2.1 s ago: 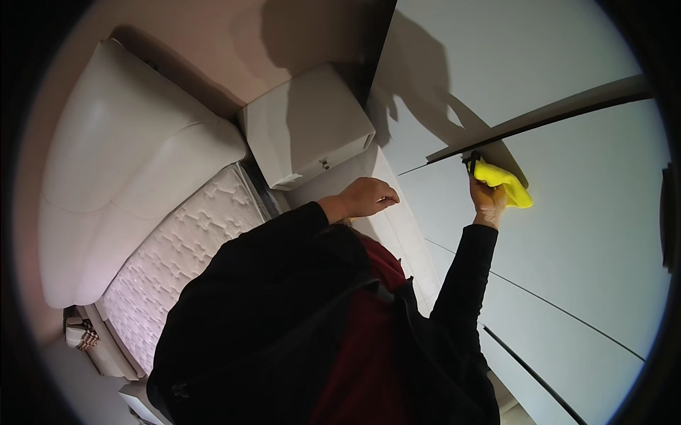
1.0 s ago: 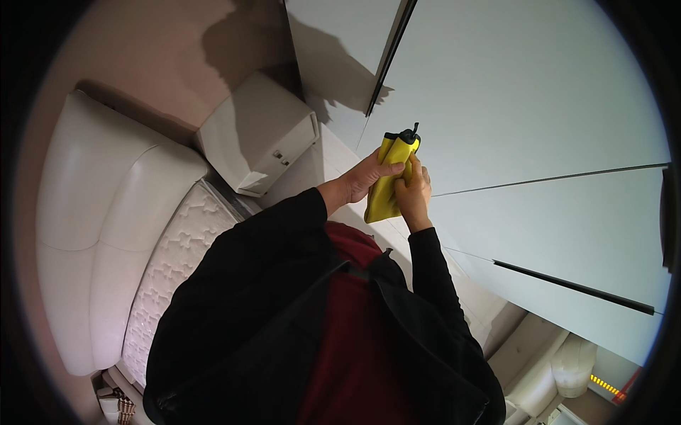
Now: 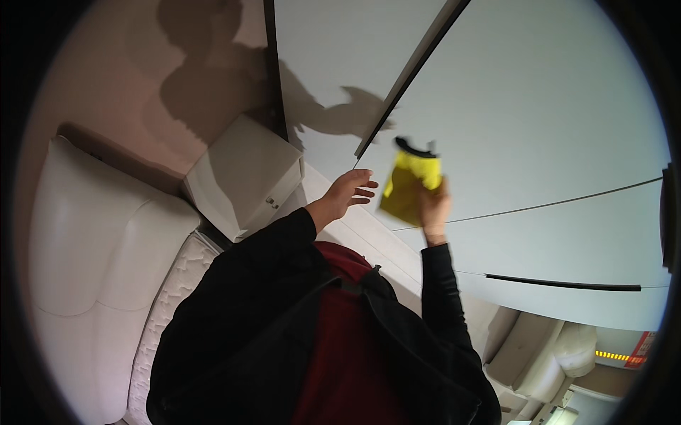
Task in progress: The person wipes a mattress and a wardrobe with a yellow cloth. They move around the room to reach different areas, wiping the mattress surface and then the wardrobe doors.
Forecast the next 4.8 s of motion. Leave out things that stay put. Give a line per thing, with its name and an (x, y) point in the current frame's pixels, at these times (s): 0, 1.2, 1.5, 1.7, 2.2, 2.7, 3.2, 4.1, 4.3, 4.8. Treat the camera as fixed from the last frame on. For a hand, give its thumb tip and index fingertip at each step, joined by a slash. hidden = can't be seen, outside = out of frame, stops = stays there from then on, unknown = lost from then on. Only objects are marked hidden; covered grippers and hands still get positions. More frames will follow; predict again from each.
yellow cloth with black trim: (410, 184) (448, 155) (571, 134) (618, 150) (480, 138) hidden (479, 128) (359, 178) (349, 173) (319, 58)
left hand: (368, 175)/(371, 175) (341, 182)/(347, 181) (362, 185)/(367, 185) (369, 192)/(374, 193) (365, 185)/(371, 184) (349, 215)/(355, 213) (387, 185)/(393, 184) (368, 166)/(362, 159) (355, 160)/(354, 151) (322, 53)/(316, 46)
right hand: (418, 184)/(428, 176) (436, 165)/(429, 150) (568, 146)/(570, 115) (608, 161)/(626, 134) (467, 148)/(457, 125) unknown

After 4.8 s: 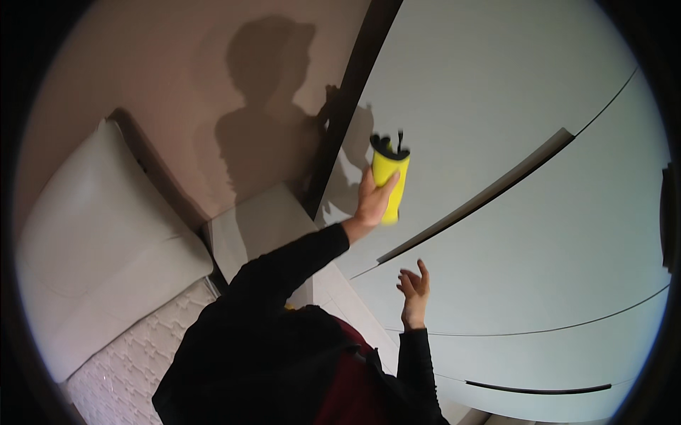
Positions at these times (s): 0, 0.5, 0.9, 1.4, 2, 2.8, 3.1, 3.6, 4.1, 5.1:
yellow cloth with black trim: (389, 178) (463, 61) (508, 108) (497, 86) (429, 207) (530, 307) (543, 304) (588, 312) (599, 342) hidden
left hand: (395, 177)/(389, 165) (484, 75)/(478, 38) (518, 147)/(548, 128) (514, 112)/(527, 80) (439, 214)/(440, 193) (523, 319)/(526, 306) (528, 314)/(536, 298) (530, 318)/(538, 316) (525, 353)/(531, 354) (525, 357)/(529, 359)
right hand: (404, 276)/(418, 260) (404, 304)/(410, 296) (405, 310)/(409, 302) (398, 317)/(400, 309) (395, 331)/(396, 323) (525, 328)/(538, 321) (536, 320)/(545, 305) (585, 328)/(593, 319) (590, 356)/(599, 350) unknown

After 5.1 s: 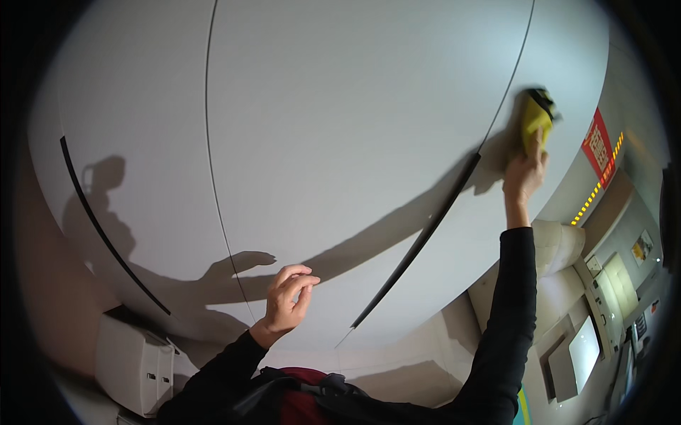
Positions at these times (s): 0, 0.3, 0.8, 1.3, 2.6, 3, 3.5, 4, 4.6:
yellow cloth with black trim: (537, 120) (566, 109) (539, 211) (456, 235) (384, 301) (340, 313) (269, 252) (270, 291) (217, 250)
left hand: (309, 284)/(315, 280) (311, 287)/(319, 285) (310, 291)/(317, 288) (313, 292)/(319, 289) (257, 297)/(262, 289) (249, 300)/(253, 293) (242, 304)/(245, 294) (244, 302)/(244, 287) (209, 294)/(207, 271)
right hand: (526, 157)/(540, 127) (558, 134)/(570, 112) (532, 211)/(549, 200) (442, 261)/(454, 239) (366, 309)/(383, 299) (326, 314)/(343, 309) (272, 281)/(260, 265) (264, 308)/(254, 304) (222, 278)/(207, 271)

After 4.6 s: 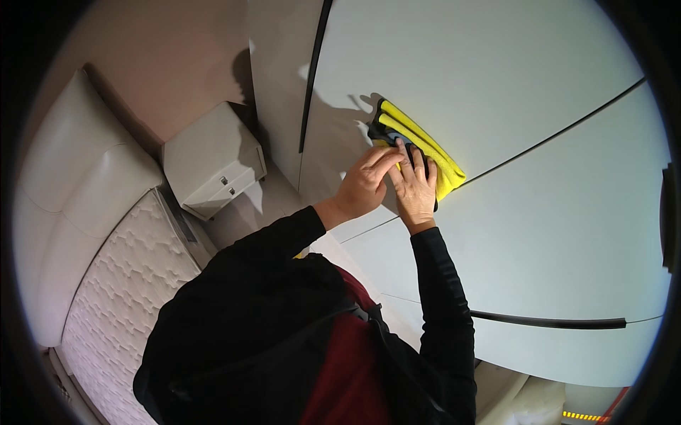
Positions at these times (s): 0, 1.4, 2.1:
yellow cloth with black trim: (416, 149) (395, 139) outside
left hand: (381, 175)/(404, 159) (373, 152)/(380, 142) (392, 16)/outside
right hand: (397, 173)/(392, 155) (398, 176)/(393, 153) (415, 22)/(412, 1)

